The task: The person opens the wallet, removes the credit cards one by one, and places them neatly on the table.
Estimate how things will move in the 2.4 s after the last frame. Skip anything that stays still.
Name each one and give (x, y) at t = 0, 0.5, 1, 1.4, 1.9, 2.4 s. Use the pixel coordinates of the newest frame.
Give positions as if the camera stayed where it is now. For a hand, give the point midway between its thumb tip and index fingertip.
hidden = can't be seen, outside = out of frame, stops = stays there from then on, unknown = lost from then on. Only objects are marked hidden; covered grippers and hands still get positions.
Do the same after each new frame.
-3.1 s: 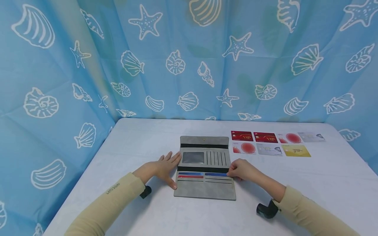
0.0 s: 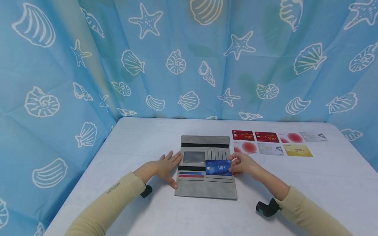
blue VIP card: (219, 168) (220, 166) (226, 158) (235, 152) (253, 146) (273, 141)
right hand: (230, 163) (231, 161) (237, 153) (246, 147) (264, 142) (283, 139)

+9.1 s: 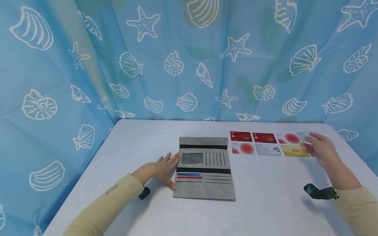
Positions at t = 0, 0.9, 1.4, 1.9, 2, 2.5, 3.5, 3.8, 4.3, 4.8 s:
right hand: (305, 133) (251, 132) (230, 139) (216, 154) (213, 157) (204, 172) (202, 176) (202, 176) (202, 176) (202, 172)

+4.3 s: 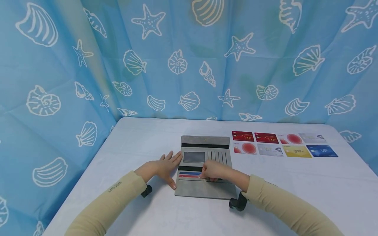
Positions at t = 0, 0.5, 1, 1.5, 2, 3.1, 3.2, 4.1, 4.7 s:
red VIP card: (191, 176) (192, 174) (193, 171) (193, 168) (197, 161) (233, 148) (237, 149) (249, 158) (248, 163)
right hand: (204, 174) (204, 170) (204, 170) (204, 166) (208, 157) (243, 142) (246, 142) (256, 153) (256, 157)

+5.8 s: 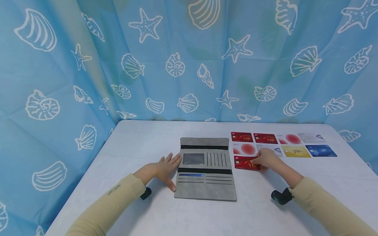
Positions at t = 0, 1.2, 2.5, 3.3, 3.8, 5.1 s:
right hand: (254, 160) (252, 161) (217, 163) (204, 172) stops

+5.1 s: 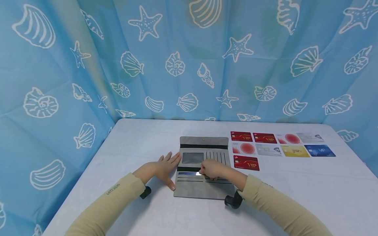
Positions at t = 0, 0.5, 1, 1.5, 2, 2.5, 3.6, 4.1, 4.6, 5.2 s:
blue VIP card: (191, 173) (191, 173) (191, 171) (191, 171) (191, 170) (195, 162) (224, 150) (236, 146) (249, 148) (262, 150)
right hand: (203, 171) (203, 169) (204, 167) (203, 171) (202, 166) (205, 158) (234, 143) (246, 138) (258, 139) (270, 142)

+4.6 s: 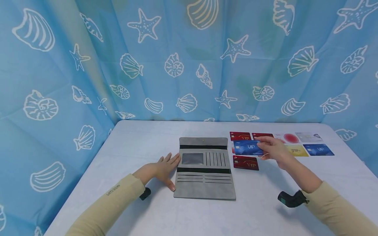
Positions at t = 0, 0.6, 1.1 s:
blue VIP card: (248, 147) (261, 149) (270, 151)
right hand: (256, 139) (269, 141) (277, 144)

